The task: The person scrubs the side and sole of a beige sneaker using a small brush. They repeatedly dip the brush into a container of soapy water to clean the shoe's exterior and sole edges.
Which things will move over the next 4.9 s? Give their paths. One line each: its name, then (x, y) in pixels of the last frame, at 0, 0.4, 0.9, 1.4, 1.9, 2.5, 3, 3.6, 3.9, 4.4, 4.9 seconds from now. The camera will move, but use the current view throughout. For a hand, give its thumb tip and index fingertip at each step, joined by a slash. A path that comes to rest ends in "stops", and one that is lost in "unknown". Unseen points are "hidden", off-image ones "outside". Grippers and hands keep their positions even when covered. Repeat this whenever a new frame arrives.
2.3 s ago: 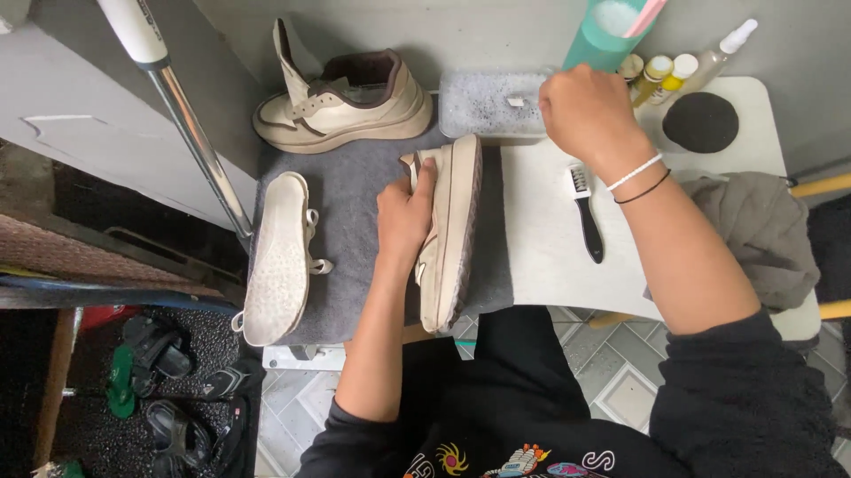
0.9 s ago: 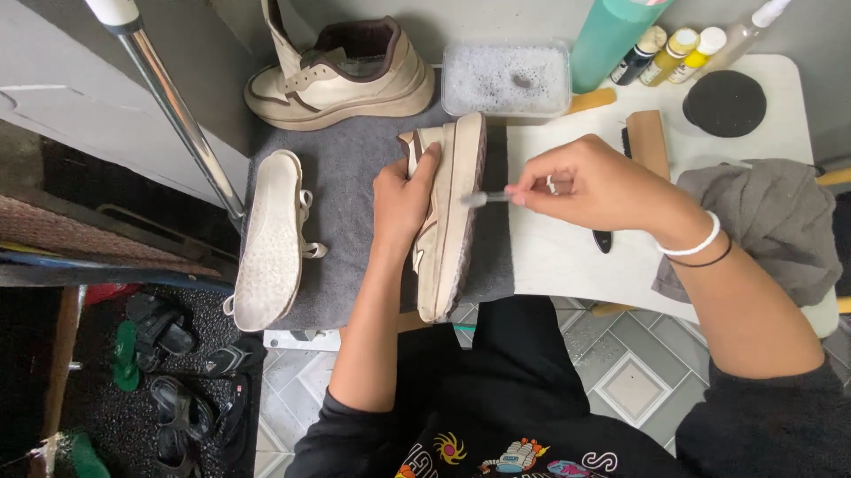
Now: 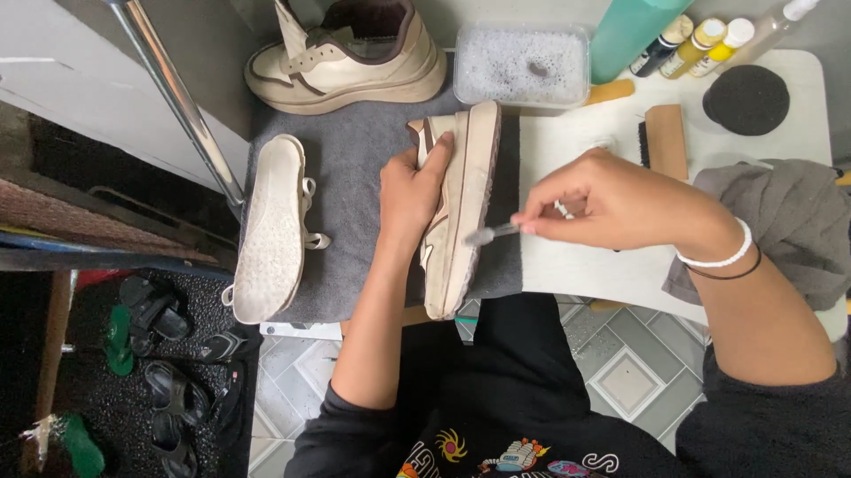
beige sneaker with brown trim: (460, 210) (458, 211) (457, 211) (458, 211) (458, 210) (460, 210) (471, 213) (482, 215) stops
clear-handled toothbrush: (507, 230) (510, 205) (510, 188) (508, 184) (509, 167) (513, 160) (528, 166) (540, 168) (531, 116) (536, 136) (538, 201)
left hand: (448, 136)/(418, 181) (447, 143)/(441, 179) (446, 142)/(442, 178) (447, 142)/(441, 178) (447, 142)/(441, 179) (447, 144)/(443, 179) (460, 142)/(449, 178) (479, 142)/(456, 176) stops
right hand: (524, 229)/(528, 243) (539, 205)/(541, 215) (539, 191)/(542, 204) (534, 185)/(543, 200) (532, 170)/(542, 182) (535, 153)/(550, 166) (559, 172)/(563, 187) (561, 177)/(564, 202) (545, 132)/(549, 155) (550, 149)/(556, 175) (557, 215)/(556, 238)

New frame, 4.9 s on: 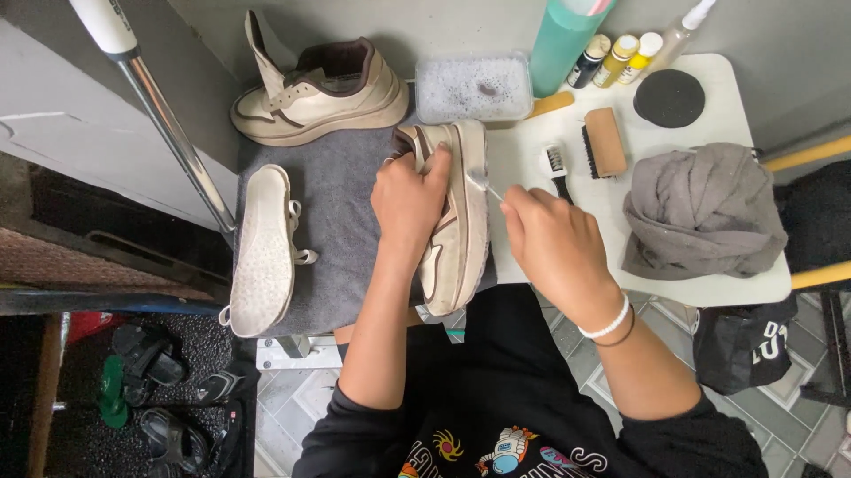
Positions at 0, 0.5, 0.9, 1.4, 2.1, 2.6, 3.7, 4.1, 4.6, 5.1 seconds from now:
clear-handled toothbrush: (496, 195) (490, 131) (501, 175) (496, 157) (502, 225) (495, 134) (513, 257) (509, 288) (493, 330) (493, 331)
right hand: (513, 205)/(515, 226) (502, 140)/(508, 157) (514, 190)/(519, 207) (512, 167)/(513, 184) (514, 240)/(514, 247) (507, 144)/(511, 160) (527, 272)/(524, 277) (523, 308)/(526, 308) (505, 349)/(513, 352) (507, 337)/(510, 339)

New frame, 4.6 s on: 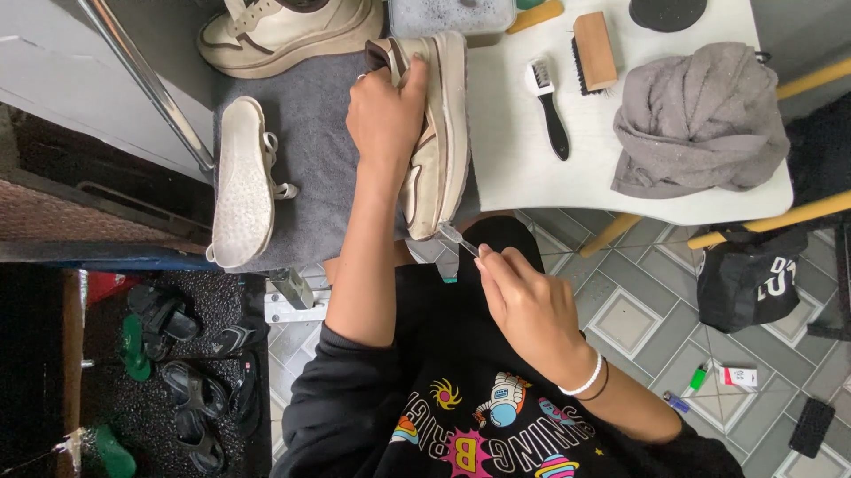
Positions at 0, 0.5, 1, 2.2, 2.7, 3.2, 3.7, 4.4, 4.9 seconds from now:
clear-handled toothbrush: (469, 247) (469, 248) (473, 246) (477, 231) (477, 231) (468, 237) stops
left hand: (417, 60)/(400, 108) (419, 61)/(400, 106) (418, 63)/(394, 106) (416, 63)/(392, 107) (416, 63)/(397, 107) (414, 62)/(395, 106) (416, 64)/(389, 105) (413, 63)/(387, 105) (408, 66)/(382, 109)
right hand: (481, 264)/(490, 268) (484, 253)/(487, 255) (486, 250)/(493, 254) (494, 231)/(501, 238) (493, 229)/(504, 240) (483, 234)/(496, 245) (485, 237)/(493, 242) (481, 233)/(494, 240) (476, 231)/(495, 244)

